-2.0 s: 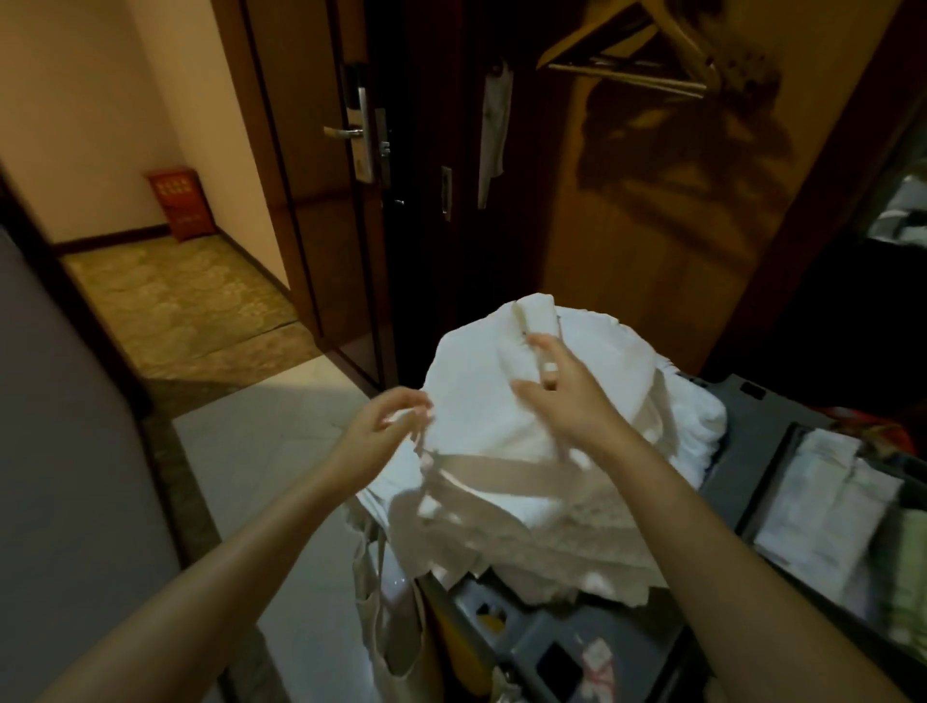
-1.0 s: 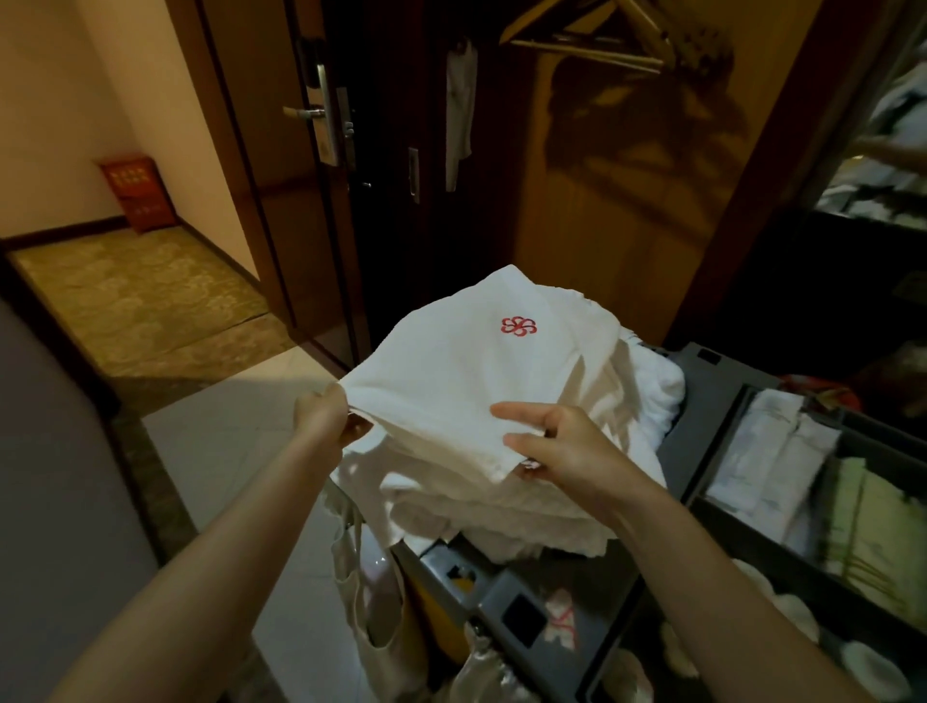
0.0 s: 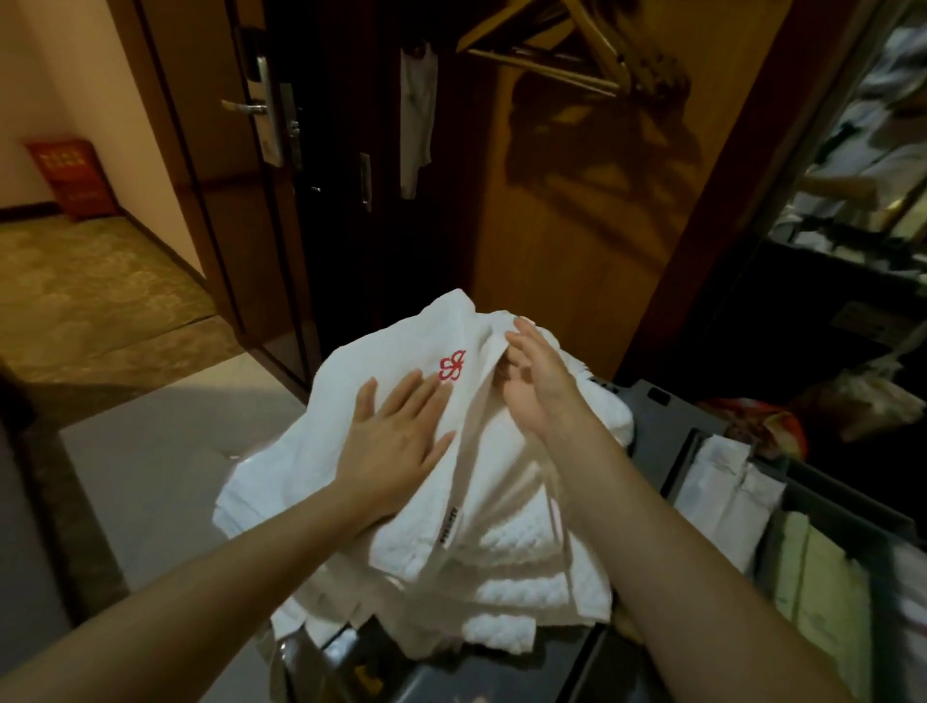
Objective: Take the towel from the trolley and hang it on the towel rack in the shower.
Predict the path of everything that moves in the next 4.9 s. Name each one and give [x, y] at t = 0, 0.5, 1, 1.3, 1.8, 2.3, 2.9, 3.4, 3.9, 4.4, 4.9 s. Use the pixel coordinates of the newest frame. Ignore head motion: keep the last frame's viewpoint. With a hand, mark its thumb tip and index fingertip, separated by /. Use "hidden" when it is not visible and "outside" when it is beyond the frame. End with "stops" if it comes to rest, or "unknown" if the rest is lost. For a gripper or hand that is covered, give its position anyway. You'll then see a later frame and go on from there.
white towel with red flower logo: [406, 428] [410, 427] [425, 427] [442, 409] [428, 434] [434, 445] [453, 412] [440, 339] [365, 283] outside hidden
left hand: [447, 420]/[434, 405] [475, 444]/[475, 380] [487, 469]/[495, 396] [486, 471]/[497, 396] [485, 475]/[497, 402] [443, 342]/[436, 315] [458, 292]/[444, 313] [425, 188]/[431, 216] [282, 85]/[306, 115] unknown
right hand: [500, 337]/[509, 319] [524, 317]/[513, 313] [525, 334]/[531, 315] [569, 289]/[571, 254] [552, 358]/[581, 356] [558, 360]/[587, 341] [539, 334]/[554, 355] [543, 231]/[527, 241] [469, 130]/[437, 153] outside unknown

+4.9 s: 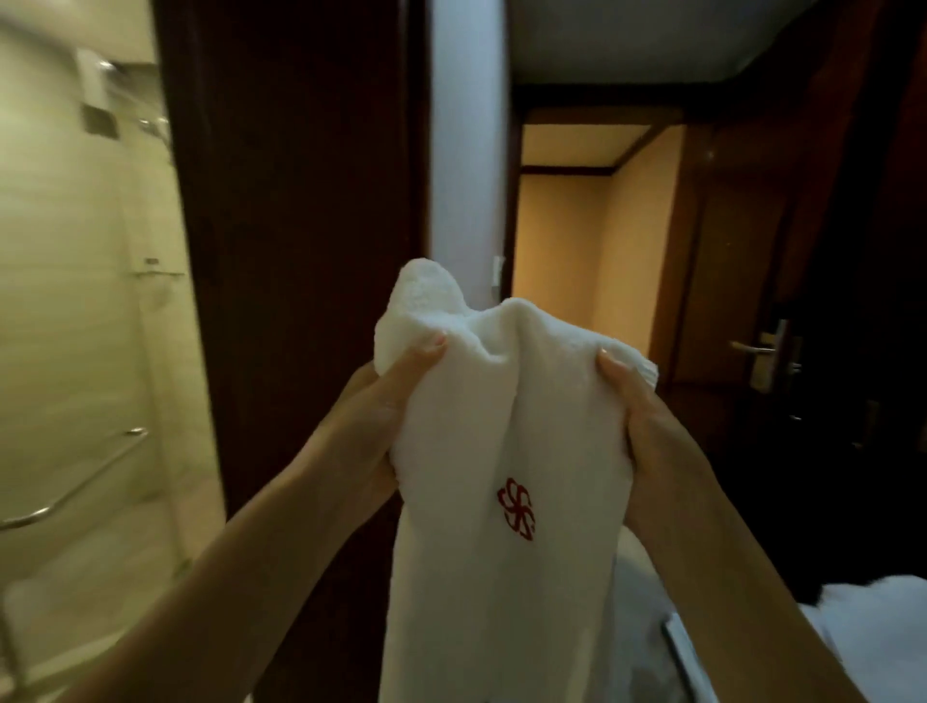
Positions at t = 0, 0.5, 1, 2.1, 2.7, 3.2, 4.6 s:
white towel with red flower logo: [507, 500] [127, 526] outside [152, 384] [252, 341] [302, 317] [350, 241]
left hand: [445, 338]/[475, 341] [2, 349]/[71, 359] outside [112, 302]/[117, 310] [226, 286]/[232, 292] [278, 271]/[282, 276] [344, 209]/[335, 195]
right hand: [596, 351]/[557, 362] [216, 349]/[207, 370] [69, 364]/[53, 375] [211, 315]/[211, 319] [292, 293]/[292, 298] [336, 277]/[339, 277] [355, 210]/[364, 197]

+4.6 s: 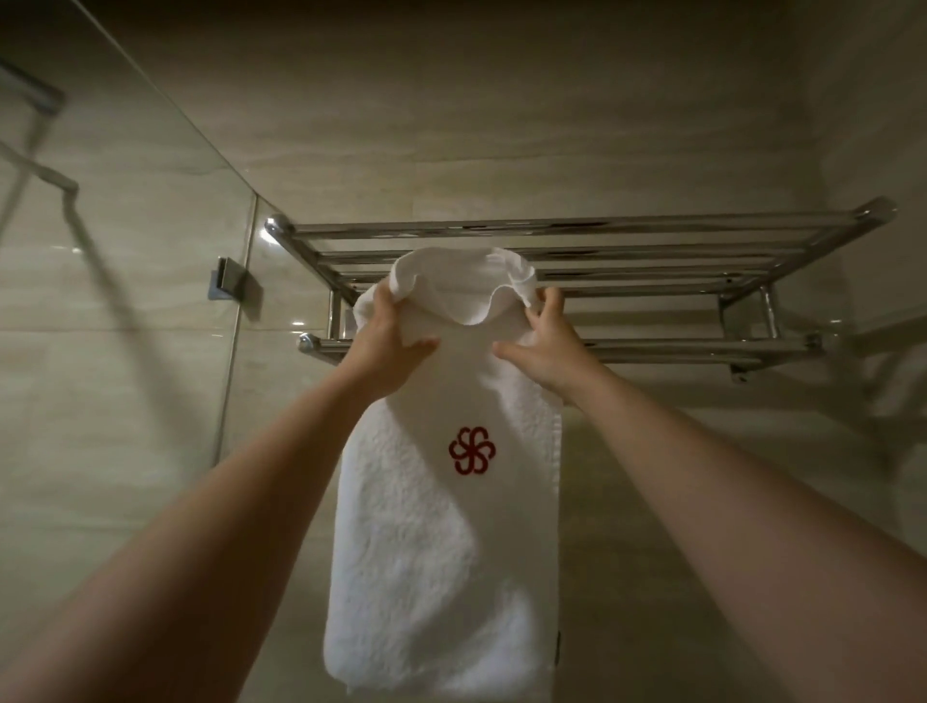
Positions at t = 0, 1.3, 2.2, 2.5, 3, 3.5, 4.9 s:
white towel with red flower logo: [452, 486] [471, 482] [460, 477] [443, 469] [438, 466] [435, 451] hidden
left hand: [434, 336]/[395, 283] [405, 378]/[382, 386] [358, 327]/[363, 320] [349, 326]/[347, 334] [456, 355]/[439, 320] [540, 455]/[521, 432] unknown
right hand: [490, 338]/[528, 286] [474, 311]/[510, 358] [539, 323]/[531, 305] [525, 312]/[522, 328] [506, 343]/[524, 319] [577, 444]/[607, 471] unknown

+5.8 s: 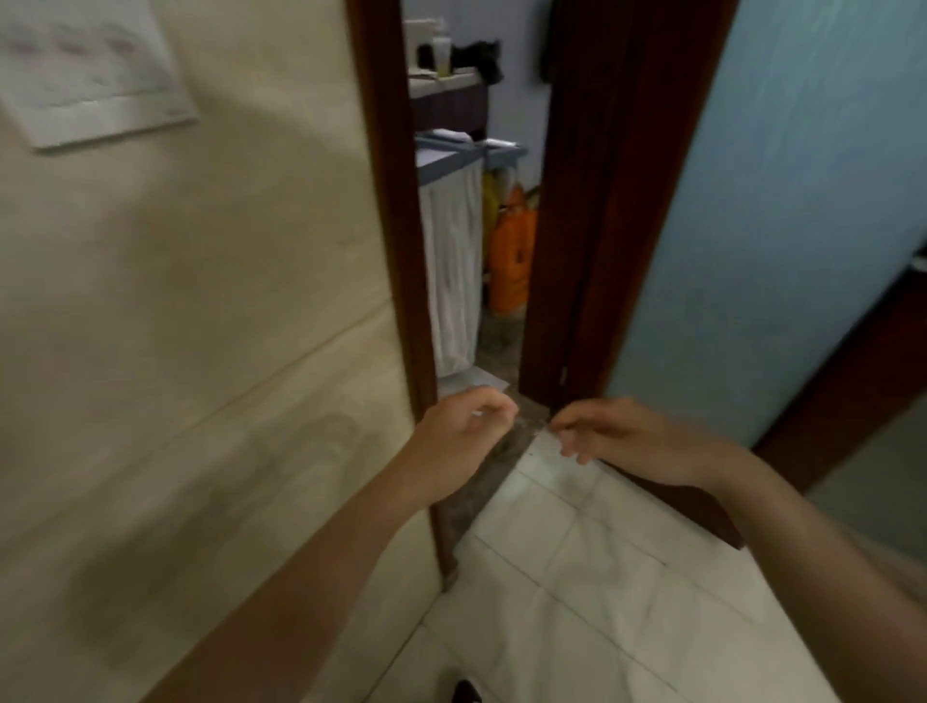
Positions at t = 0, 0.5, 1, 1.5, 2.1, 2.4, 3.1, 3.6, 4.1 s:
left hand: [512, 410]/[527, 412] [585, 287]/[593, 284] [580, 226]/[584, 228] [499, 197]/[497, 209] [356, 169]/[359, 173] [303, 166]/[303, 171] [187, 186]/[162, 188] [159, 183]/[152, 193] [162, 175]/[133, 187]
right hand: [558, 433]/[543, 438] [629, 310]/[619, 315] [610, 238]/[603, 242] [519, 198]/[513, 204] [383, 162]/[380, 169] [326, 159]/[322, 165] [198, 175]/[180, 178] [156, 185]/[139, 183] [185, 197]/[189, 202]

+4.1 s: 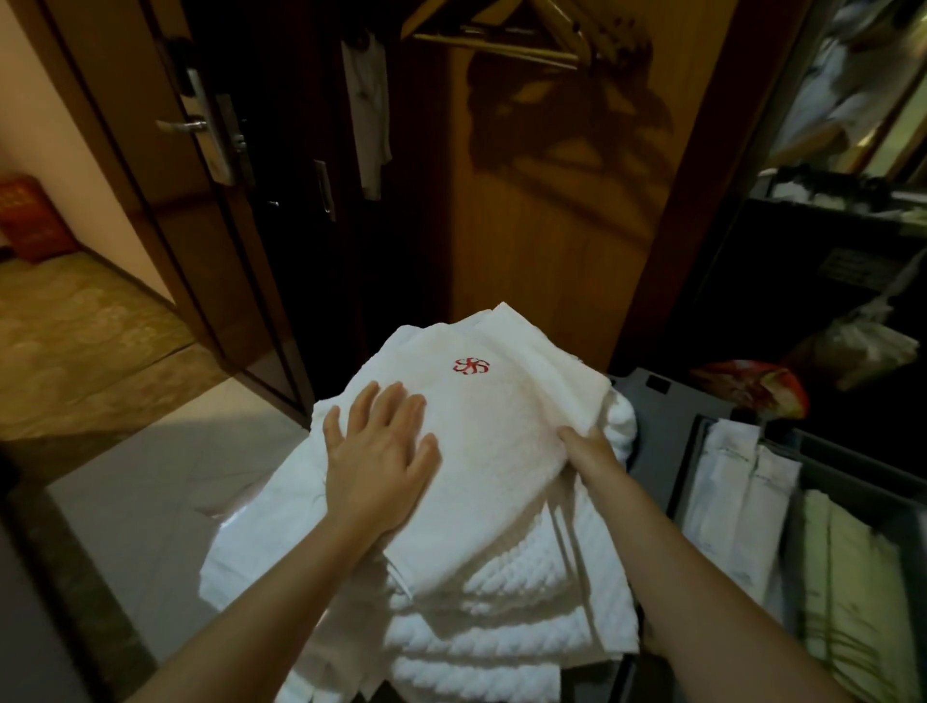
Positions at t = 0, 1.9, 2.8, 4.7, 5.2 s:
white towel with red flower logo: [478, 442] [483, 398] [490, 328] hidden hidden
left hand: [432, 434]/[422, 395] [480, 279]/[476, 307] [477, 161]/[482, 159] unknown
right hand: [558, 426]/[583, 423] [607, 310]/[574, 317] [586, 212]/[560, 214] unknown

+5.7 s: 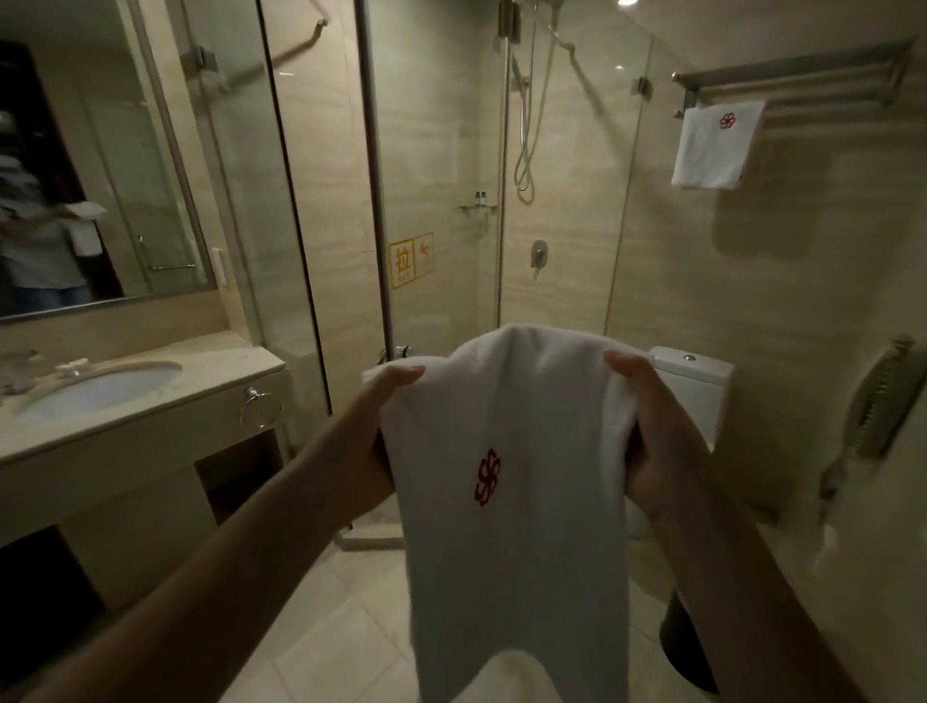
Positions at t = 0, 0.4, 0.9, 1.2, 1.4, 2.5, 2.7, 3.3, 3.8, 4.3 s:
white towel with red flower logo: [514, 500] [549, 389] [586, 340] [615, 322] [631, 320] [702, 249] [713, 237] [774, 178] [807, 148] [809, 154]
left hand: [431, 370]/[456, 384] [495, 304]/[504, 308] [565, 265]/[570, 273] [594, 261]/[597, 262] [609, 262]/[612, 264] [687, 209]/[689, 205] [697, 196]/[691, 185] [746, 130]/[752, 130] [787, 92]/[791, 80] [802, 92]/[783, 105]
right hand: [596, 352]/[577, 359] [623, 307]/[613, 309] [660, 300]/[661, 291] [688, 286]/[694, 283] [699, 279]/[704, 277] [761, 214]/[763, 210] [771, 198]/[771, 194] [834, 125]/[825, 122] [859, 79]/[869, 65] [846, 85]/[864, 83]

